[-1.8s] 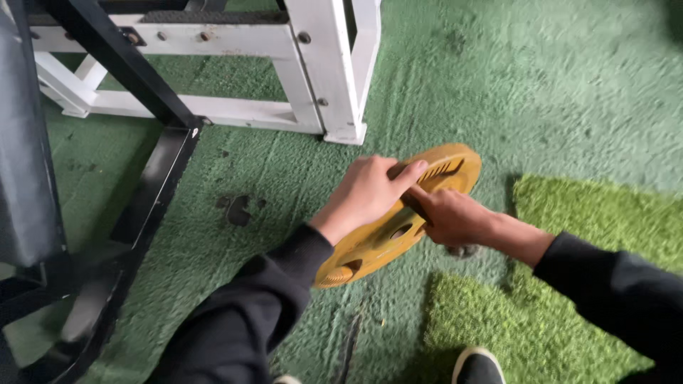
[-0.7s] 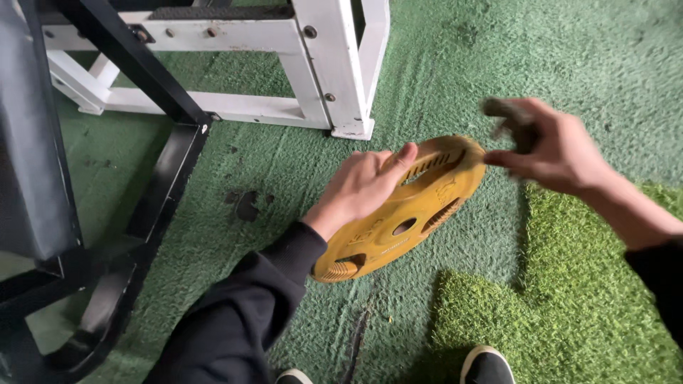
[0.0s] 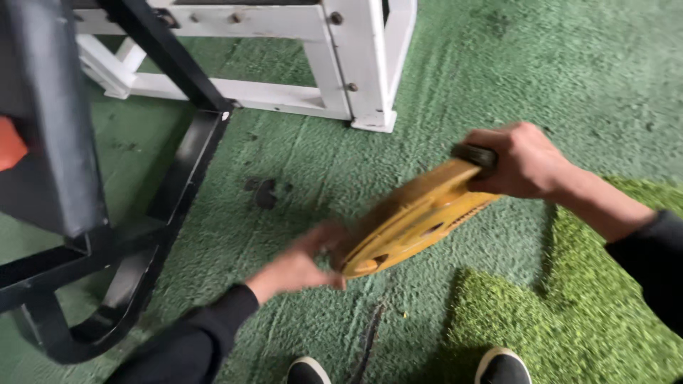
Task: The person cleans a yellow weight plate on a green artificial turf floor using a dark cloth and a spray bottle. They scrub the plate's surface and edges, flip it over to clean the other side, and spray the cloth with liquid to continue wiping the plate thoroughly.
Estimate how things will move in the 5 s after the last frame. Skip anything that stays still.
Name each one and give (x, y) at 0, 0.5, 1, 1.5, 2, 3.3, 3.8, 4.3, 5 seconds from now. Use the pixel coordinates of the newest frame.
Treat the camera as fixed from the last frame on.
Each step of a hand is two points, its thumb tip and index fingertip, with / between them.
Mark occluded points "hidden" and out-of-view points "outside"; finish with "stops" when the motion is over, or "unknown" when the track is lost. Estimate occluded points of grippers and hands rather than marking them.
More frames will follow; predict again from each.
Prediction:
yellow weight plate: (418, 219) (412, 221) (409, 233) (348, 253) (350, 247) (349, 238) (358, 241) (360, 243) (349, 242)
dark cloth: (476, 157) (484, 159) (490, 173) (400, 186) (396, 168) (423, 191) (426, 199) (439, 208) (428, 212)
left hand: (349, 286)/(345, 230) (365, 276)/(357, 282) (348, 295)/(345, 293) (283, 329)/(295, 282) (360, 245)/(360, 196) (366, 216)/(383, 155) (370, 214)/(401, 155) (378, 219)/(406, 159) (365, 212)/(392, 162)
right hand: (471, 187)/(464, 152) (463, 182)/(463, 157) (471, 202)/(468, 175) (393, 213)/(385, 194) (394, 199)/(379, 168) (432, 208)/(416, 184) (443, 221)/(437, 207) (451, 230)/(437, 199) (437, 237)/(421, 201)

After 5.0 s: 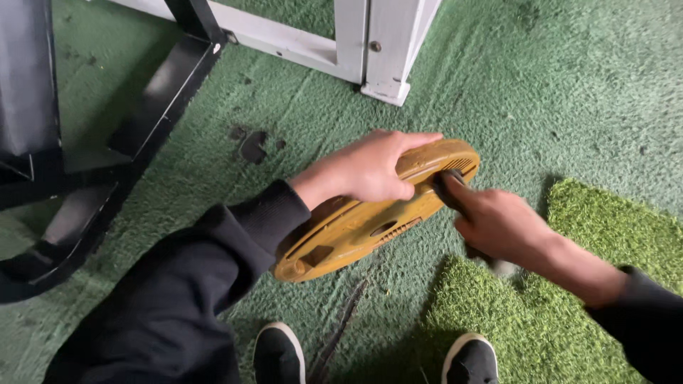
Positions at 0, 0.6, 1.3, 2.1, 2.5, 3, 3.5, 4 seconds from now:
yellow weight plate: (374, 215) (387, 227) (385, 217) (388, 222) (386, 217) (386, 219) (391, 219) (382, 215)
dark cloth: (450, 196) (496, 234) (511, 235) (479, 200) (461, 213) (444, 185) (446, 183) (440, 177)
left hand: (401, 185)/(437, 134) (427, 206)/(461, 143) (419, 205)/(443, 146) (432, 197)/(449, 135) (427, 193)/(441, 132) (439, 190)/(452, 128) (432, 184)/(448, 128) (433, 181)/(447, 126)
right hand: (457, 224)/(444, 184) (485, 227)/(461, 192) (486, 244)/(490, 217) (461, 208)/(468, 184) (468, 200)/(456, 197) (449, 166)/(464, 138) (454, 164)/(463, 140) (447, 165)/(457, 133)

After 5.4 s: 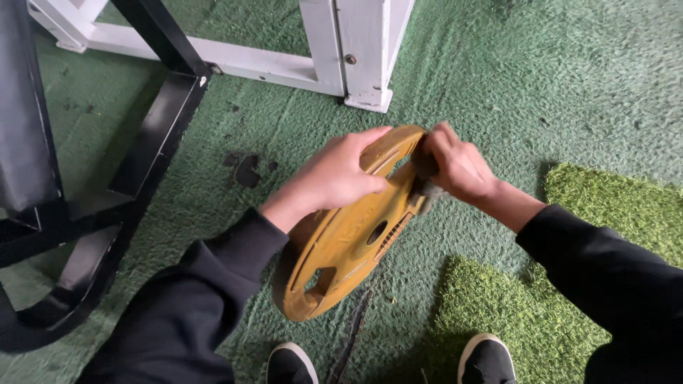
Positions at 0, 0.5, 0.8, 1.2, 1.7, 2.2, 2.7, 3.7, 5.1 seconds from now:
yellow weight plate: (359, 224) (362, 220) (356, 218) (361, 221) (362, 227) (368, 227) (368, 225) (371, 229) (370, 234)
dark cloth: (426, 173) (448, 171) (507, 187) (464, 238) (461, 233) (422, 184) (407, 278) (472, 204) (435, 267)
left hand: (388, 190)/(397, 131) (384, 188)/(398, 130) (369, 182)/(384, 127) (380, 187)/(390, 130) (390, 194)/(398, 136) (386, 200)/(402, 142) (382, 201)/(392, 143) (378, 197)/(388, 141) (398, 176)/(388, 144)
right hand: (436, 173)/(425, 149) (455, 160)/(427, 137) (487, 172)/(487, 172) (460, 247)/(443, 234) (438, 214)/(433, 211) (416, 208)/(397, 180) (433, 285)/(386, 250) (445, 194)/(447, 185) (438, 265)/(410, 261)

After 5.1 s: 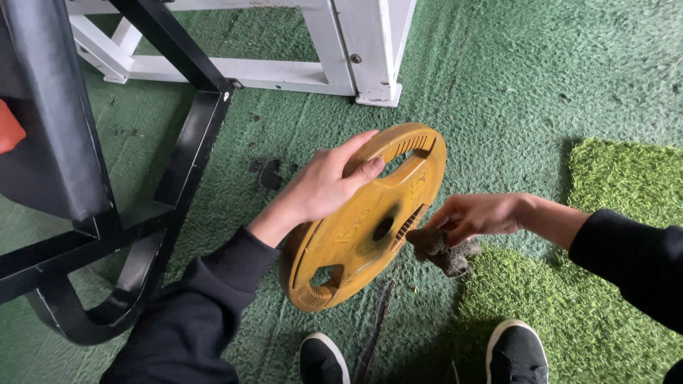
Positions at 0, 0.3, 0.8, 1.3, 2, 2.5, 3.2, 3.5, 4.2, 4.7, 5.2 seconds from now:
dark cloth: (443, 251) (437, 248) (437, 251) (443, 227) (391, 130) (427, 127) (467, 130) (469, 137) (464, 145) (458, 157) (427, 183)
left hand: (386, 162)/(381, 134) (380, 159)/(377, 134) (379, 163)/(378, 136) (375, 160)/(375, 133) (397, 199)/(372, 146) (393, 202)/(376, 169) (372, 161)/(366, 174) (365, 151)/(364, 172) (367, 134)/(351, 177) (371, 135)/(360, 168) (382, 128)/(375, 161)
right hand: (445, 248)/(419, 247) (438, 244)/(418, 244) (434, 254)/(423, 250) (438, 225)/(429, 223) (390, 126)/(387, 120) (427, 102)/(426, 108) (469, 82)/(466, 98) (468, 86)/(461, 99) (464, 98)/(460, 116) (442, 117)/(445, 133) (422, 153)/(423, 162)

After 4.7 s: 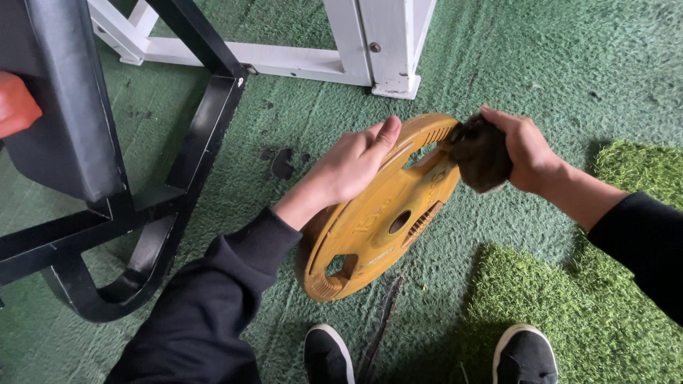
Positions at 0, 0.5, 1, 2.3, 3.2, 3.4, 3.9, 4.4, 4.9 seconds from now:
yellow weight plate: (384, 210) (383, 206) (402, 212) (419, 171) (406, 186) (404, 184) (394, 182) (383, 191) (392, 185)
dark cloth: (481, 153) (446, 178) hidden (414, 182) (409, 187) (404, 187) (392, 170) (397, 166) (393, 174)
left hand: (394, 125)/(379, 160) (407, 118)/(395, 153) (467, 153)/(451, 147) (397, 152)/(379, 123) (340, 144)/(336, 181) (340, 137)/(341, 176) (338, 123)/(343, 163) (328, 134)/(333, 164) (334, 133)/(336, 171)
right hand: (468, 109)/(468, 126) (443, 146)/(442, 156) (462, 147)/(464, 151) (395, 193)/(406, 181) (395, 196)/(415, 184) (389, 193)/(405, 192) (389, 174)/(400, 170) (395, 167)/(403, 168) (390, 176)/(392, 189)

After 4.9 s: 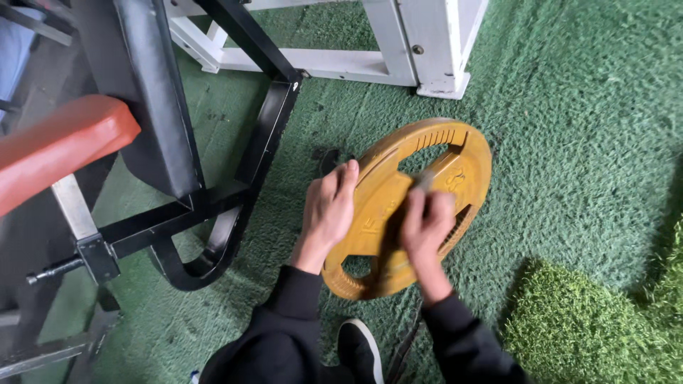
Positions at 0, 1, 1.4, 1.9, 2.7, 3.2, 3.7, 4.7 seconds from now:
yellow weight plate: (407, 209) (407, 202) (409, 209) (409, 214) (402, 218) (403, 221) (407, 240) (396, 239)
dark cloth: (420, 190) (414, 192) (418, 191) (422, 195) (400, 227) (468, 219) (458, 185) (457, 184)
left hand: (350, 162)/(356, 193) (348, 163)/(346, 198) (351, 172)/(348, 204) (357, 173)/(357, 208) (355, 179)/(355, 208) (363, 183)/(357, 207) (394, 203)/(393, 219) (334, 280)/(357, 246)
right hand: (417, 192)/(419, 205) (414, 173)/(414, 186) (420, 173)/(419, 187) (422, 190)/(419, 200) (390, 224)/(400, 238) (491, 196)/(504, 204) (428, 228)/(422, 153) (439, 215)/(449, 179)

